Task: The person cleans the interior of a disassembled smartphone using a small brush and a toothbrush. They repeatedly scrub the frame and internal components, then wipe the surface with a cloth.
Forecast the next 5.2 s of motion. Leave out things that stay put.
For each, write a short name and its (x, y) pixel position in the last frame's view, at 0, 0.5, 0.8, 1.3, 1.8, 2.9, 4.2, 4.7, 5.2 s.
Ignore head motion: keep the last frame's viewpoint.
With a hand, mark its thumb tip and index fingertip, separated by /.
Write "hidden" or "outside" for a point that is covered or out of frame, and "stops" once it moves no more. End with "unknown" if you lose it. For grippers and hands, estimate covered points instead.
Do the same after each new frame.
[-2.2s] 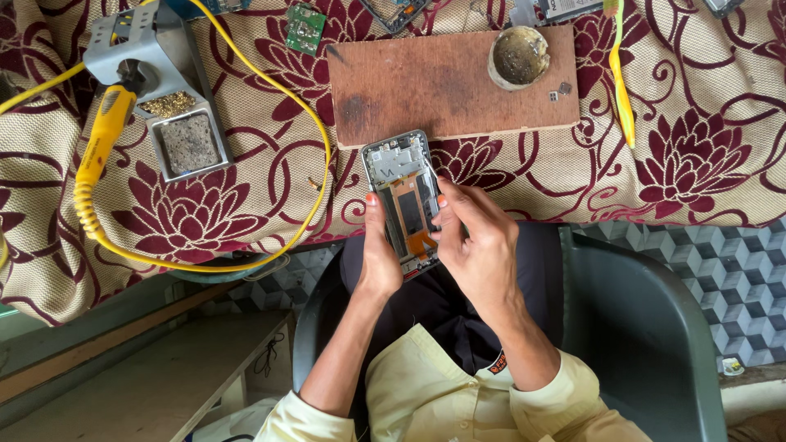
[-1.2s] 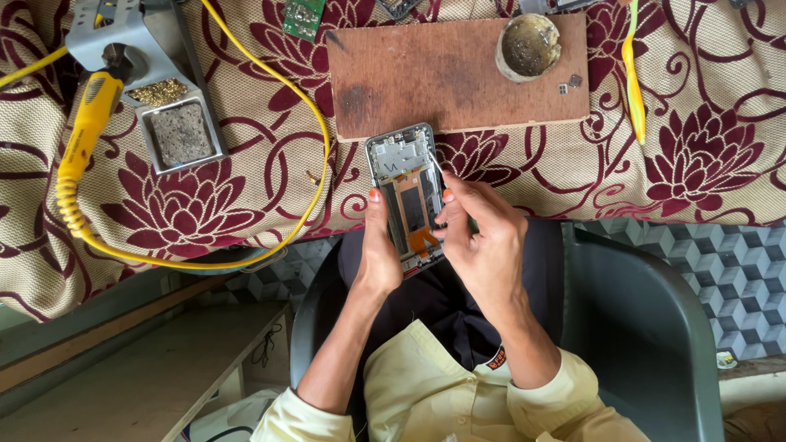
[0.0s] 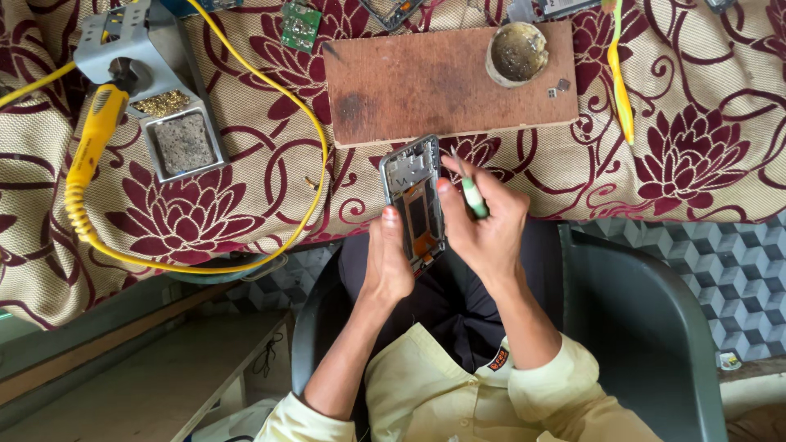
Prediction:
green and white screwdriver: (472, 194) (471, 198) (470, 196) (450, 192) (483, 169) (487, 155) (480, 171) (471, 164) (473, 167)
left hand: (384, 210)/(432, 201) (373, 208)/(435, 203) (375, 207)/(438, 207) (370, 206)/(432, 201) (372, 204)/(435, 206) (366, 195)/(436, 197) (374, 207)/(444, 209) (388, 207)/(447, 217) (383, 206)/(449, 214)
right hand: (448, 178)/(452, 156) (463, 194)/(459, 170) (463, 195)/(459, 168) (448, 198)/(434, 180) (451, 163)/(458, 147) (460, 144)/(460, 142) (475, 170)/(462, 143) (478, 172)/(454, 150) (467, 168)/(458, 149)

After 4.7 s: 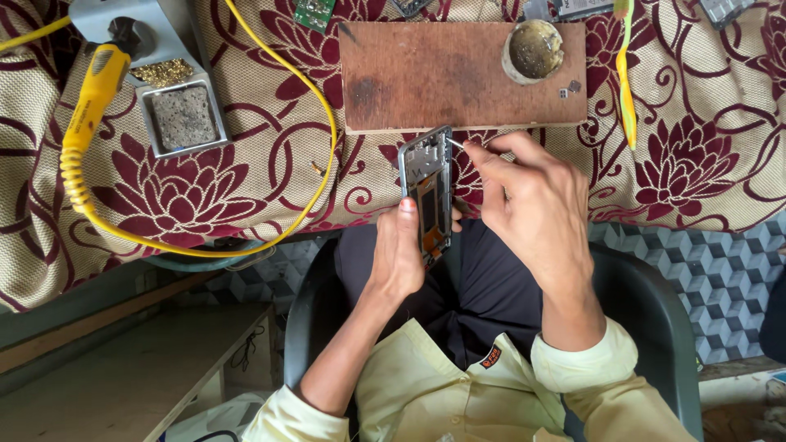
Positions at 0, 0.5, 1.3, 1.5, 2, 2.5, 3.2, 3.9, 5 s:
disassembled smartphone frame: (427, 196) (426, 195) (425, 194) (428, 196) (431, 194) (422, 198) (434, 197) (445, 212) (448, 214)
green and white screwdriver: (486, 161) (489, 164) (496, 164) (479, 166) (462, 162) (492, 168) (466, 168) (510, 150) (511, 174)
left hand: (401, 198)/(452, 214) (396, 197)/(454, 210) (396, 197)/(456, 212) (404, 199)/(455, 213) (427, 212)/(425, 243) (393, 196)/(458, 215) (429, 216)/(455, 221) (407, 189)/(478, 216) (416, 196)/(476, 220)
right hand: (492, 169)/(470, 145) (483, 164)/(476, 144) (461, 156)/(466, 145) (453, 149)/(456, 137) (457, 151)/(459, 141) (462, 155)/(461, 138) (450, 164)/(459, 146) (482, 145)/(487, 146) (488, 166)/(485, 151)

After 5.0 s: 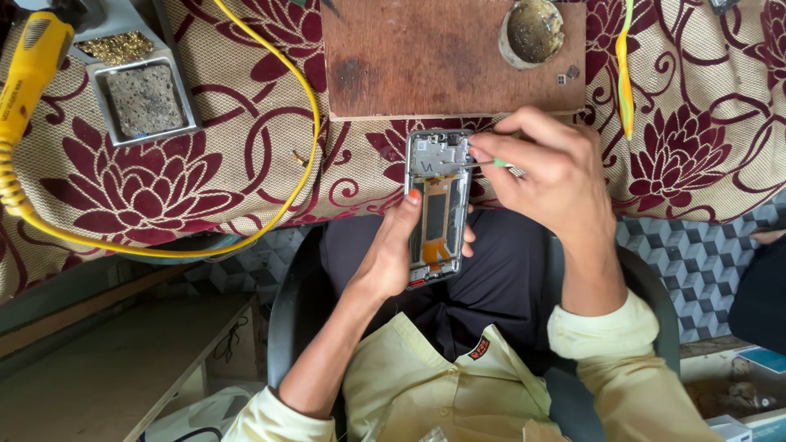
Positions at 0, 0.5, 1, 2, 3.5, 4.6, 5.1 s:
disassembled smartphone frame: (437, 206) (431, 198) (431, 206) (428, 192) (422, 193) stops
green and white screwdriver: (504, 165) (465, 156) (629, 106) (516, 210) (491, 180) (438, 160) (424, 156)
left hand: (404, 188)/(465, 211) (410, 189)/(454, 229) (392, 187)/(468, 209) (380, 183)/(463, 187) (372, 187)/(463, 195) (375, 188)/(428, 173) (376, 186)/(433, 172)
right hand: (480, 156)/(478, 140) (475, 136)/(471, 131) (614, 59)/(618, 94) (508, 216)/(510, 180) (478, 172)/(477, 154) (442, 166)/(436, 150) (438, 174)/(428, 151)

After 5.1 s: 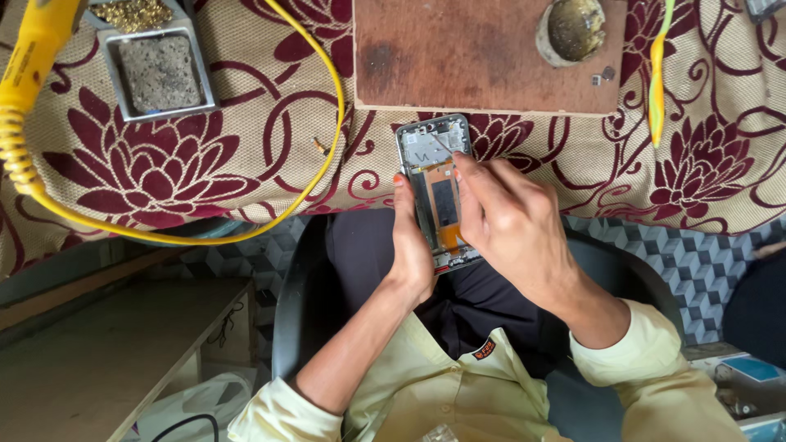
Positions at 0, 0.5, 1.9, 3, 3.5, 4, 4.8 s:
disassembled smartphone frame: (440, 193) (443, 193) (438, 188) (440, 210) (446, 203) stops
green and white screwdriver: (456, 157) (455, 159) (444, 153) (518, 192) (501, 189) (494, 188) (466, 172)
left hand: (395, 181)/(454, 170) (397, 180)/(456, 170) (401, 182)/(454, 168) (387, 195)/(479, 215) (392, 192)/(477, 211) (397, 188)/(479, 203) (404, 188)/(459, 176)
right hand: (469, 176)/(461, 151) (468, 184)/(459, 159) (450, 189)/(444, 152) (515, 181)/(527, 146) (481, 179)/(475, 157) (477, 175)/(472, 155) (469, 190)/(466, 172)

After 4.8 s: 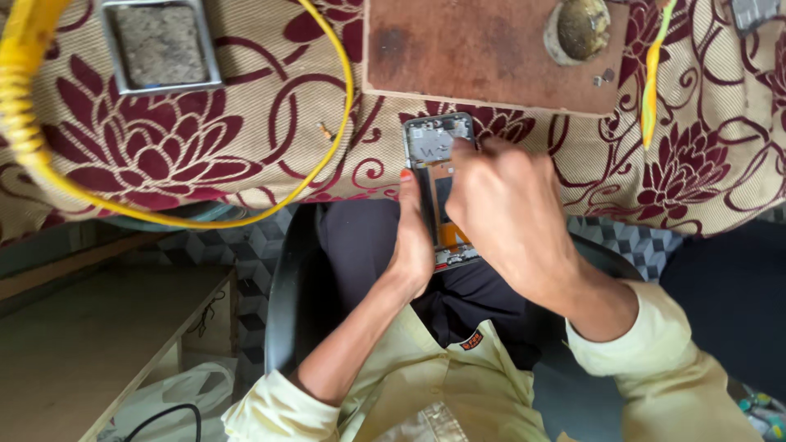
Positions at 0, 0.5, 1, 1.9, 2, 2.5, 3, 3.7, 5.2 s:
disassembled smartphone frame: (440, 190) (429, 187) (439, 199) (427, 169) (420, 167) (424, 166) (423, 160) stops
green and white screwdriver: (464, 160) (448, 154) (599, 158) (555, 176) (553, 176) (547, 177) (543, 177) (538, 157) (542, 164)
left hand: (401, 176)/(454, 167) (388, 177)/(441, 165) (388, 187)/(474, 206) (445, 199)/(391, 132) (438, 194)/(390, 128) (439, 194)/(394, 129) (435, 190)/(390, 129) stops
right hand: (468, 174)/(465, 156) (469, 176)/(458, 152) (590, 77)/(590, 41) (539, 187)/(551, 165) (539, 184)/(554, 163) (519, 177)/(530, 161) (519, 176)/(526, 158) (504, 157)/(507, 155) (505, 165)/(514, 152)

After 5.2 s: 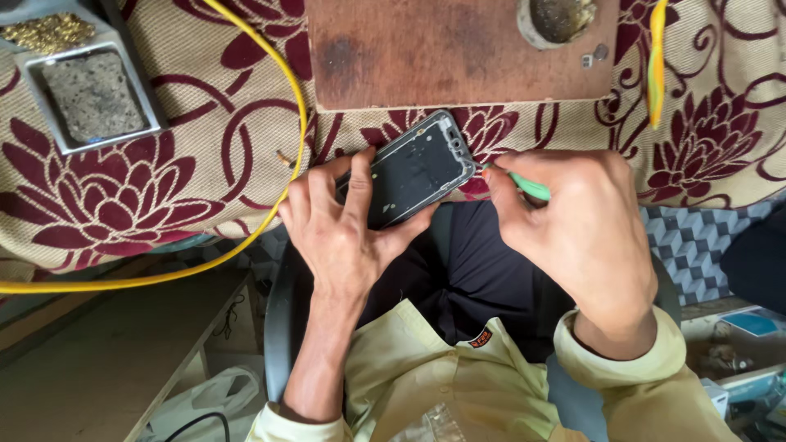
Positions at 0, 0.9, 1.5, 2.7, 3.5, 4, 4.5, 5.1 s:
disassembled smartphone frame: (407, 172) (389, 212) (456, 189) (416, 180) (418, 153) (423, 147) (420, 157) (415, 168)
green and white screwdriver: (524, 185) (571, 252) (571, 203) (715, 24) (690, 40) stops
yellow and green toothbrush: (657, 31) (657, 31) (657, 31) (657, 31) (540, 150) (460, 122) (479, 152) (400, 259)
left hand: (428, 207)/(361, 152) (335, 199)/(424, 196) (431, 238)/(453, 220) (402, 220)/(306, 153) (400, 196)/(334, 143) (402, 195)/(337, 139) (403, 201)/(337, 143) (401, 219)/(330, 155)
right hand: (492, 176)/(503, 158) (565, 239)/(566, 234) (591, 215)/(592, 197) (677, 96)/(699, 69) (561, 190)/(565, 172) (483, 193)/(474, 155) (504, 202)/(497, 167) (432, 266)/(413, 221)

